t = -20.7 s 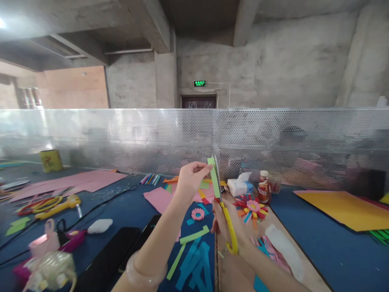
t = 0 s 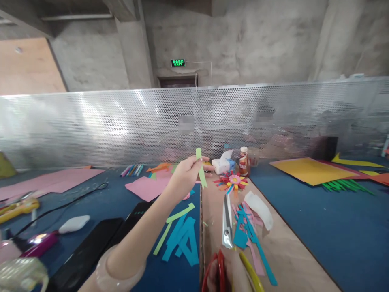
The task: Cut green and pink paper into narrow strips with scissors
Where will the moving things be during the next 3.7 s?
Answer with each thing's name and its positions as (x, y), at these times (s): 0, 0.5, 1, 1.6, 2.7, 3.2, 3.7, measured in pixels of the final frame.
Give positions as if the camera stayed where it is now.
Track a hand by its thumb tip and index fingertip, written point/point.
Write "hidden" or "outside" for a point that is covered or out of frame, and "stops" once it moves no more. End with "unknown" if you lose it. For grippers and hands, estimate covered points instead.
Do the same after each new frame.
scissors with red and yellow handles: (250, 197) (264, 176) (277, 175) (263, 178) (253, 180) (283, 176) hidden
light green paper strip: (201, 168) (211, 213) (216, 221) (215, 189) (205, 196) (176, 191) (164, 198)
left hand: (206, 157)/(212, 159) (203, 221)/(193, 232) (200, 227)/(197, 237) (212, 194)/(216, 203) (210, 187)/(217, 190) (182, 186)/(186, 187) (167, 198)/(172, 191)

